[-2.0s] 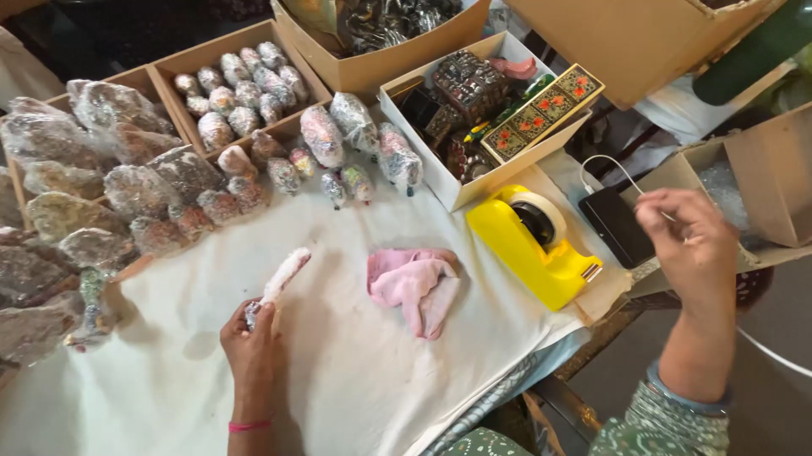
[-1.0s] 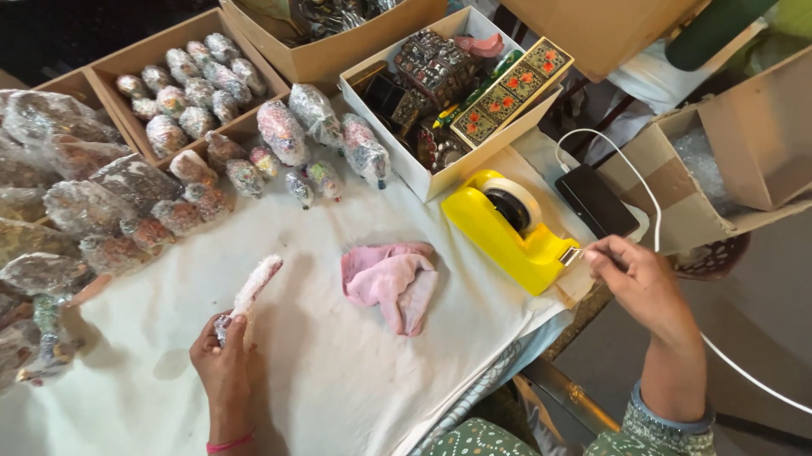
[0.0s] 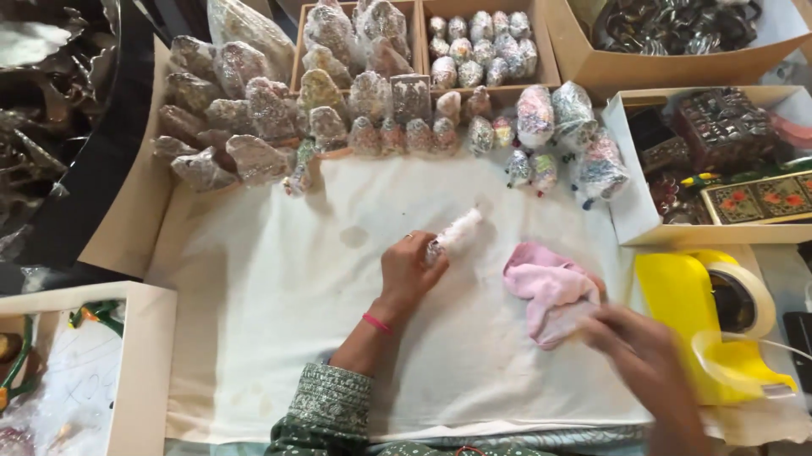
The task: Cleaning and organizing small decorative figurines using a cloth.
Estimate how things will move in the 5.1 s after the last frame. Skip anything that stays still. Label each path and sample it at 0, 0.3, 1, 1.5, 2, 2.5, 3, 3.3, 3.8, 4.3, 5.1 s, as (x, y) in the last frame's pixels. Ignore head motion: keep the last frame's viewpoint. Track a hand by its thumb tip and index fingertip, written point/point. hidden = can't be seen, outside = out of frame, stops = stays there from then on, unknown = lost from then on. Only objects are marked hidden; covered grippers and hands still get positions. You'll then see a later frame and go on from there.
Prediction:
bubble-wrapped red peacock figurine: (454, 234) (448, 231) (455, 224) (447, 229) (444, 227) (437, 231) (437, 233) (434, 231) (439, 224) (424, 216) (429, 224)
strip of clear tape: (574, 333) (465, 241) hidden hidden hidden hidden hidden hidden hidden hidden hidden
left hand: (442, 251)/(434, 238) (436, 252)/(431, 238) (438, 254)/(439, 234) (430, 249)/(433, 224) (428, 238)/(434, 229) (423, 235)/(433, 236) (419, 231)/(431, 241) (383, 213)/(420, 217) (419, 234)/(418, 212) (401, 222)/(405, 213) (404, 230)/(392, 194)
right hand: (590, 329)/(590, 327) (468, 240)/(467, 249) (453, 231)/(454, 241) (456, 239)/(456, 238) (450, 237)/(464, 234) (464, 233)/(481, 212) (471, 231)/(498, 194) (464, 227)/(470, 202) (474, 218)/(476, 220) (487, 206)/(478, 197) (464, 220)/(465, 216)

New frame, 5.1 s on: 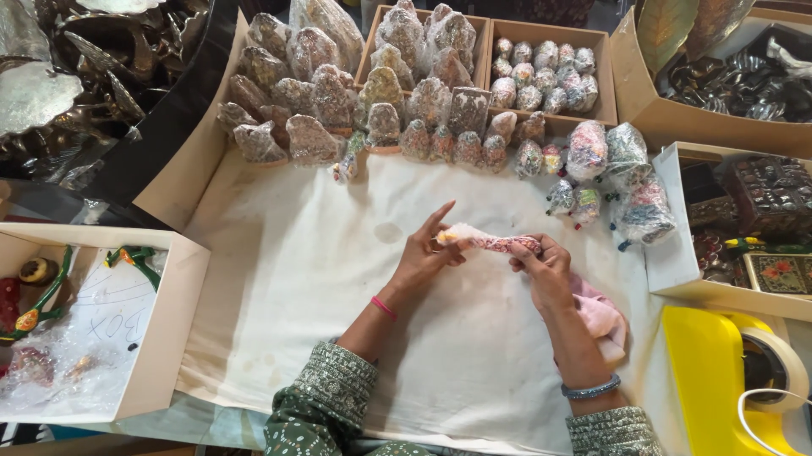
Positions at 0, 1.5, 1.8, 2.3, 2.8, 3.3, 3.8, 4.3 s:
bubble-wrapped red peacock figurine: (482, 241) (481, 246) (482, 249) (477, 252) (471, 252) (471, 251) (465, 237) (345, 249)
left hand: (460, 241)/(454, 205) (467, 252)/(477, 234) (472, 254)/(479, 240) (472, 262)/(480, 251) (479, 270)/(477, 259) (479, 266)/(475, 256) (468, 255)/(458, 240) (349, 273)/(334, 256)
right hand: (516, 244)/(517, 240) (482, 261)/(485, 238) (473, 266)/(484, 237) (472, 265)/(480, 250) (474, 271)/(475, 248) (477, 265)/(479, 247) (469, 268)/(492, 233) (502, 257)/(516, 230)

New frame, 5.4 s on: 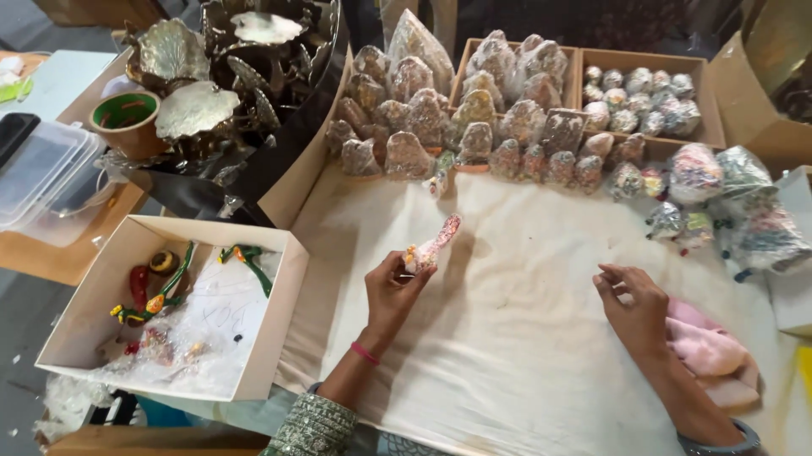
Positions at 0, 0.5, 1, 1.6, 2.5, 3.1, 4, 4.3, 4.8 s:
bubble-wrapped red peacock figurine: (430, 248) (470, 212) (477, 231) (469, 229) (451, 209) (462, 199) (468, 225) (475, 233) (493, 197)
left hand: (432, 266)/(419, 263) (477, 234)/(461, 223) (466, 245)/(459, 228) (462, 242)/(459, 223) (455, 238)/(441, 222) (467, 225)/(448, 215) (463, 246)/(451, 229) (466, 248)/(463, 231) (455, 239)/(440, 213)
right hand: (599, 275)/(603, 263) (571, 285)/(574, 272) (523, 236)/(526, 202) (503, 241)/(504, 212) (517, 225)/(521, 201) (515, 229)/(516, 209) (505, 236)/(507, 213) (497, 243)/(498, 206) (514, 215)/(513, 198)

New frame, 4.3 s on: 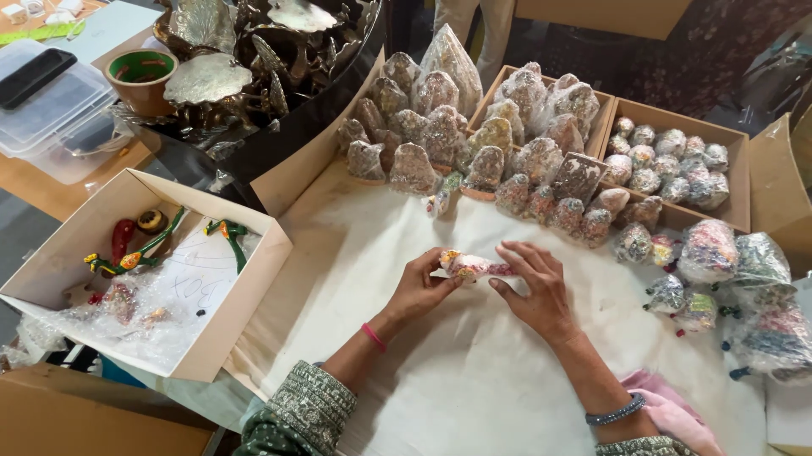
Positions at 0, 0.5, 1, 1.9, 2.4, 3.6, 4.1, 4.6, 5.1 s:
bubble-wrapped red peacock figurine: (472, 265) (495, 232) (481, 217) (472, 219) (477, 216) (574, 247) (579, 252) stops
pink cloth: (670, 408) (670, 408) (670, 408) (670, 408) (670, 408) (670, 408) (670, 408) (670, 408) outside
left hand: (460, 277)/(461, 259) (453, 266)/(444, 236) (454, 270)/(454, 258) (450, 270)/(452, 261) (451, 271)/(453, 263) (456, 277)/(459, 267) (458, 277)/(460, 268) (453, 283)/(455, 279) (461, 357)/(468, 312)
right hand: (492, 280)/(501, 244) (516, 255)/(519, 239) (501, 238)/(506, 219) (500, 243)/(502, 230) (500, 239)/(501, 227) (597, 277)/(598, 261) (563, 271)/(567, 259) (510, 309)/(517, 311) (609, 384)/(620, 347)

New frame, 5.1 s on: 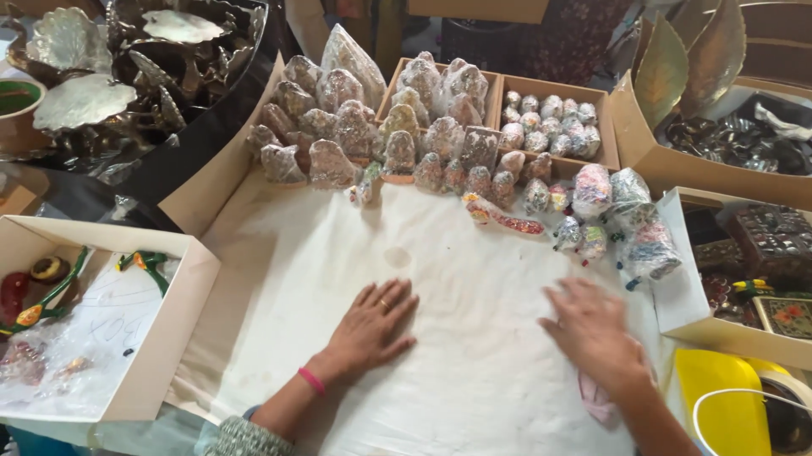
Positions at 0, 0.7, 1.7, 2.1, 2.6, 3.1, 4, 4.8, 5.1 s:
pink cloth: (603, 386) (486, 325) (398, 303) (406, 295) (407, 279) (408, 279) (413, 286) (516, 278) (517, 281)
green painted peacock figurine: (41, 307) (41, 307) (41, 307) (41, 307) (41, 307) (58, 283) (132, 281) (484, 265) (481, 264)
left hand: (411, 335)/(410, 292) (420, 421)/(427, 376) (266, 335)/(265, 311) (76, 329)/(69, 321) (29, 315)/(20, 304) (54, 299)/(59, 298) (128, 297)/(122, 291) (454, 279)/(460, 265) (451, 273)/(438, 223)
right hand: (542, 323)/(544, 289) (479, 321)/(472, 295) (405, 331)/(397, 295) (414, 318)/(407, 290) (417, 299)/(408, 272) (415, 297)/(407, 272) (423, 305)/(412, 278) (525, 260)/(519, 249) (523, 262)/(520, 249)

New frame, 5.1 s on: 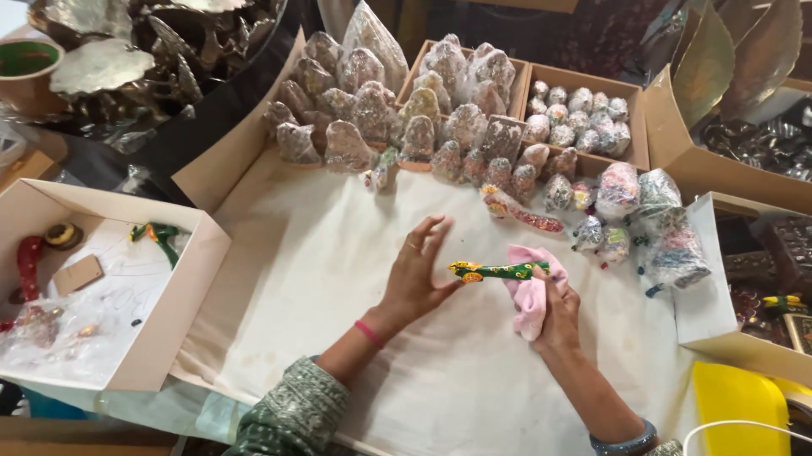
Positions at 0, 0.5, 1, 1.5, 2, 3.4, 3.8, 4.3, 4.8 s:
pink cloth: (532, 290) (514, 297) (456, 268) (475, 283) (518, 294) (475, 287) (440, 311) (487, 282) (498, 280)
green painted peacock figurine: (495, 271) (472, 257) (439, 256) (448, 257) (458, 268) (458, 248) (406, 237) (454, 300) (478, 277)
left hand: (463, 280)/(454, 227) (450, 273)/(453, 254) (447, 266)/(453, 257) (445, 258)/(451, 252) (446, 255)/(442, 269) (458, 271)/(461, 246) (401, 231)/(412, 221) (462, 271)/(463, 251) (473, 293)/(484, 291)
right hand: (540, 272)/(538, 258) (523, 273)/(511, 278) (463, 277)/(464, 248) (480, 303)/(483, 264) (532, 320)/(529, 283) (469, 305)/(485, 286) (461, 327)/(449, 296) (468, 294)/(469, 290) (486, 276)/(490, 273)

